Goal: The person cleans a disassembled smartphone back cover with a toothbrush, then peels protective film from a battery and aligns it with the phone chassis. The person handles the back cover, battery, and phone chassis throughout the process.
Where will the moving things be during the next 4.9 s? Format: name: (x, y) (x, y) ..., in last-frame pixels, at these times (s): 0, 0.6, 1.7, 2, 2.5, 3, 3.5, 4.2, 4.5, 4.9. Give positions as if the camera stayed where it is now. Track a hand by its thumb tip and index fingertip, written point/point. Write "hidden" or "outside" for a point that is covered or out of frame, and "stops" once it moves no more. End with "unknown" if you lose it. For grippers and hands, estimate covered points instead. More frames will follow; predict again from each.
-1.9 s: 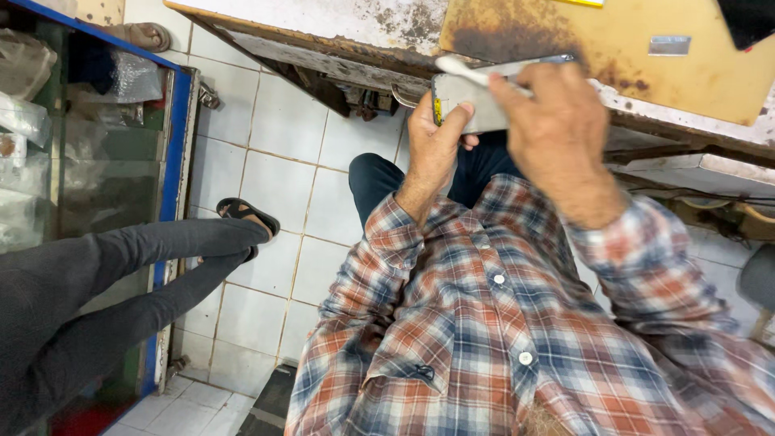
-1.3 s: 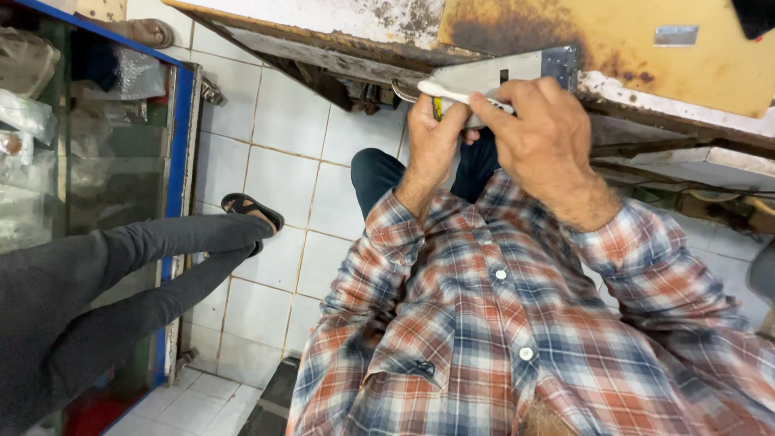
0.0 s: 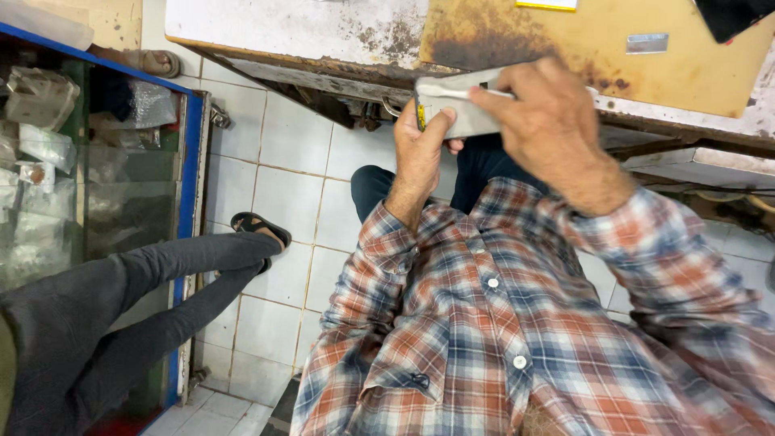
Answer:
grey phone chassis frame: (470, 107) (486, 98) (479, 104) (478, 101) (477, 102) (466, 103) (494, 163) (487, 133) (488, 128) (488, 127)
white and blue toothbrush: (487, 93) (598, 42) (574, 84) (518, 81) (603, 78) (599, 54) (531, 97) (535, 92) (509, 94) (519, 105)
left hand: (450, 108)/(450, 93) (453, 108)/(454, 96) (446, 105)/(447, 91) (446, 104)/(448, 91) (444, 109)/(444, 95) (432, 112)/(430, 95) (450, 181)/(473, 156) (476, 118)/(480, 110) stops
right hand: (501, 104)/(480, 97) (617, 76)/(605, 61) (593, 94)/(569, 82) (554, 91)/(529, 89) (622, 96)/(613, 86) (586, 75)/(606, 34) (504, 121)/(488, 97) (551, 117)/(543, 96) (525, 115)/(507, 95) (535, 123)/(513, 98)

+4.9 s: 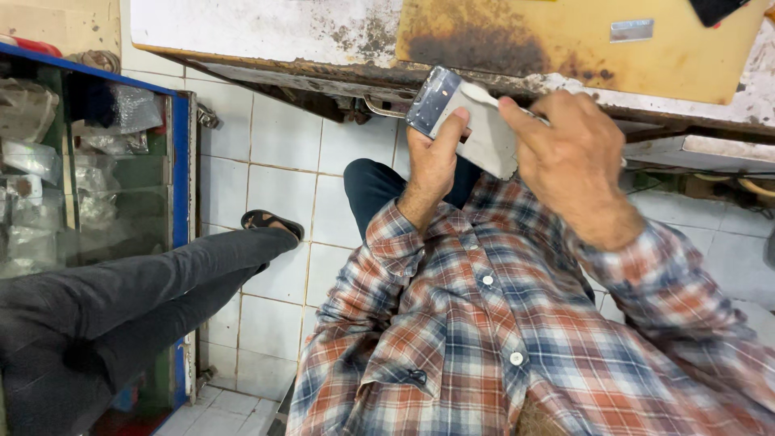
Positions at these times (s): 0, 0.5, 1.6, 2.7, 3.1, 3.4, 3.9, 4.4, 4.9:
grey phone chassis frame: (472, 125) (473, 125) (468, 132) (471, 125) (464, 119) (461, 116) (458, 109) stops
white and blue toothbrush: (500, 105) (511, 82) (533, 131) (529, 127) (520, 110) (584, 147) (526, 96) (592, 108) (545, 102)
left hand: (461, 113)/(463, 104) (465, 112)/(465, 104) (457, 110)/(461, 100) (459, 109)/(462, 106) (454, 103)/(453, 92) (446, 103)/(443, 88) (439, 101)/(439, 90) stops
right hand: (518, 123)/(493, 99) (515, 105)/(495, 83) (518, 129)/(502, 103) (529, 142)/(519, 119) (528, 129)/(516, 100) (584, 162)/(580, 148) (534, 122)/(518, 105) (578, 116)/(568, 108) (540, 111)/(524, 92)

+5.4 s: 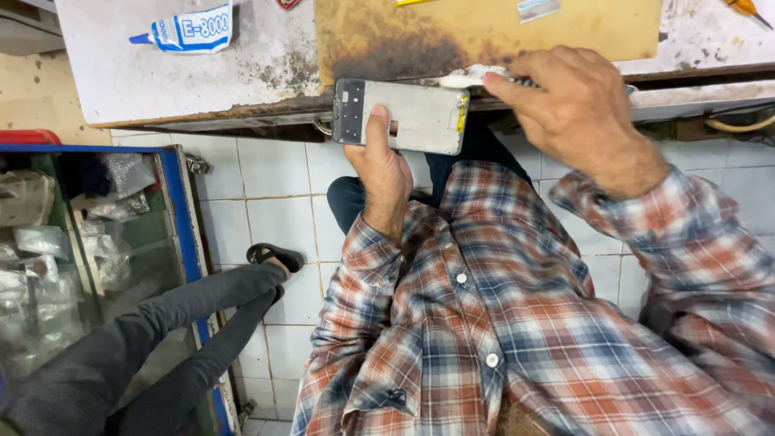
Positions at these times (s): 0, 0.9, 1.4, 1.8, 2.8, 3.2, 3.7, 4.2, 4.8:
grey phone chassis frame: (402, 116) (399, 112) (402, 113) (396, 105) (396, 107) (396, 108) (394, 104) (457, 389) (455, 129)
white and blue toothbrush: (515, 81) (502, 98) (507, 139) (508, 126) (522, 109) (486, 156) (485, 158) (591, 113) (539, 78)
left hand: (378, 109)/(371, 96) (378, 107)/(371, 94) (375, 105)/(367, 92) (374, 106)/(371, 95) (377, 107)/(371, 96) (373, 105)/(366, 95) (373, 105)/(368, 96) (375, 290)/(401, 262) (334, 182)/(414, 129)
right hand: (508, 98)/(487, 89) (504, 104)/(486, 90) (503, 131)/(490, 125) (505, 134)/(494, 126) (497, 133)/(487, 124) (484, 148)/(473, 142) (486, 151)/(474, 141) (566, 117)/(560, 95) (494, 91)/(477, 58)

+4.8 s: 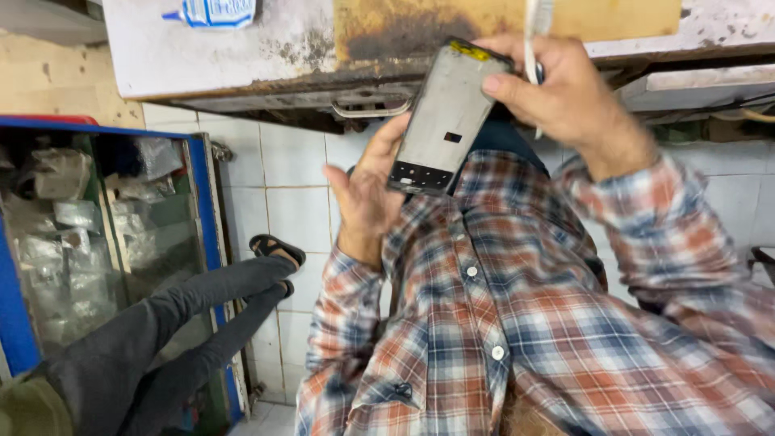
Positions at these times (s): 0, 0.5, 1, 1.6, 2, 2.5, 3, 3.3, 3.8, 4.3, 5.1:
grey phone chassis frame: (448, 117) (335, 123) (331, 114) (320, 118) (314, 108) (298, 114) (285, 111) (287, 108) (287, 103) (278, 101) (265, 102)
white and blue toothbrush: (533, 67) (442, 77) (426, 135) (439, 125) (376, 137) (387, 165) (426, 122) (408, 117) (397, 133) (405, 122) (372, 172)
left hand: (327, 169)/(408, 118) (277, 132)/(346, 83) (271, 121)/(336, 72) (261, 141)/(340, 82) (260, 135)/(320, 76) (243, 143)/(301, 76) (227, 144)/(284, 71) (232, 138)/(288, 68) (232, 134)/(282, 67) (226, 133)/(277, 63) (211, 141)/(245, 61)
right hand: (487, 80)/(472, 47) (453, 85)/(441, 73) (444, 144)/(435, 126) (439, 128)/(424, 99) (404, 146)/(377, 132) (398, 157)/(368, 151) (405, 127)/(398, 114) (403, 118)/(387, 105) (397, 136)/(368, 131) (412, 121)/(389, 117) (383, 169)/(351, 174)

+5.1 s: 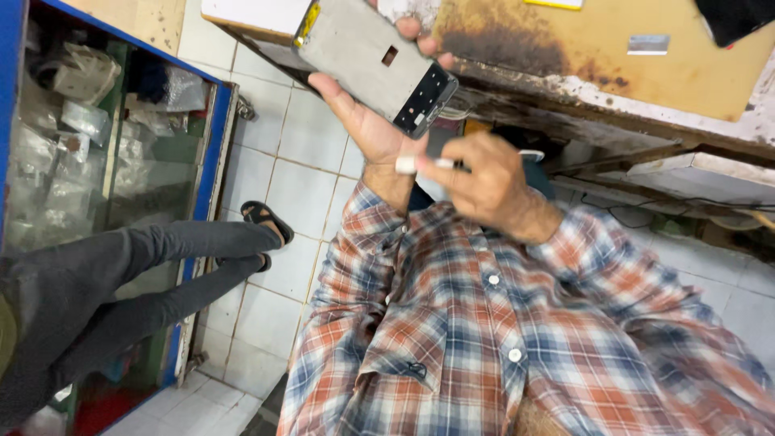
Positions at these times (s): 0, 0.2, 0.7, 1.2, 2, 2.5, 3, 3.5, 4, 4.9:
grey phone chassis frame: (375, 63) (385, 56) (502, 296) (472, 187) (461, 181) (592, 343) (438, 122) (523, 244) (459, 161) (514, 28)
white and blue toothbrush: (446, 163) (510, 130) (715, 291) (553, 118) (498, 126) outside outside outside stops
phone display panel with silver back: (734, 18) (734, 18) (734, 18) (734, 18) (734, 18) (734, 18) (734, 18) (734, 18) (734, 18) outside
left hand: (309, 80)/(375, 18) (316, 99)/(376, 12) (380, 201)/(519, 185) (428, 153)/(499, 163) (421, 158)/(462, 134) (488, 391)/(554, 361) (380, 90)/(459, 66) (473, 268)/(524, 197) (416, 132)/(467, 108) (514, 72)/outside
right hand: (453, 165)/(427, 159) (467, 137)/(466, 118) (586, 265)/(577, 240) (500, 138)/(492, 126) (498, 134)/(495, 114) outside unknown

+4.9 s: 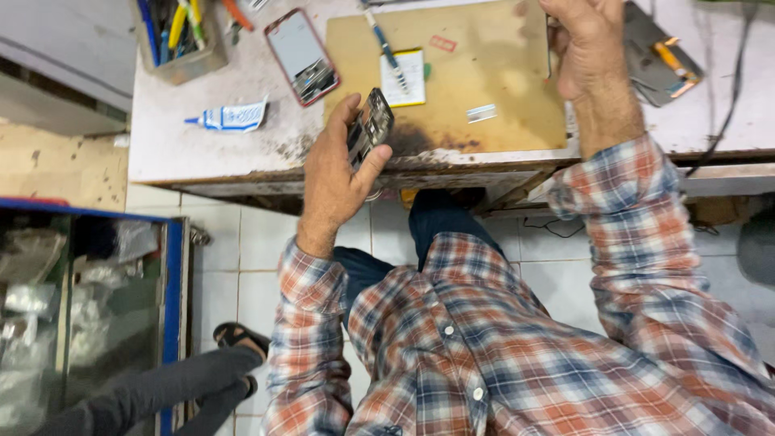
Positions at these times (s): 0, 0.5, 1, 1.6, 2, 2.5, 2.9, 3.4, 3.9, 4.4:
grey phone chassis frame: (368, 127) (370, 114) (350, 136) (350, 136) (350, 136) hidden hidden hidden hidden hidden
phone display panel with silver back: (549, 36) (506, 50) (406, 162) (349, 208) (365, 234) (368, 243) (369, 242) (374, 239) stops
left hand: (383, 155)/(358, 106) (382, 140)/(366, 92) (343, 199)/(307, 157) (348, 216)/(347, 213) (353, 234)/(388, 225) (362, 234)/(423, 223) (364, 241)/(425, 230) (372, 238)/(427, 229) stops
right hand: (547, 10)/outside (521, 27)/(454, 35) (432, 119)/(388, 136) (392, 151)/(378, 186) (401, 196)/(392, 181) (395, 209)/(386, 197) (400, 209)/(391, 200) (405, 208)/(402, 202) stops

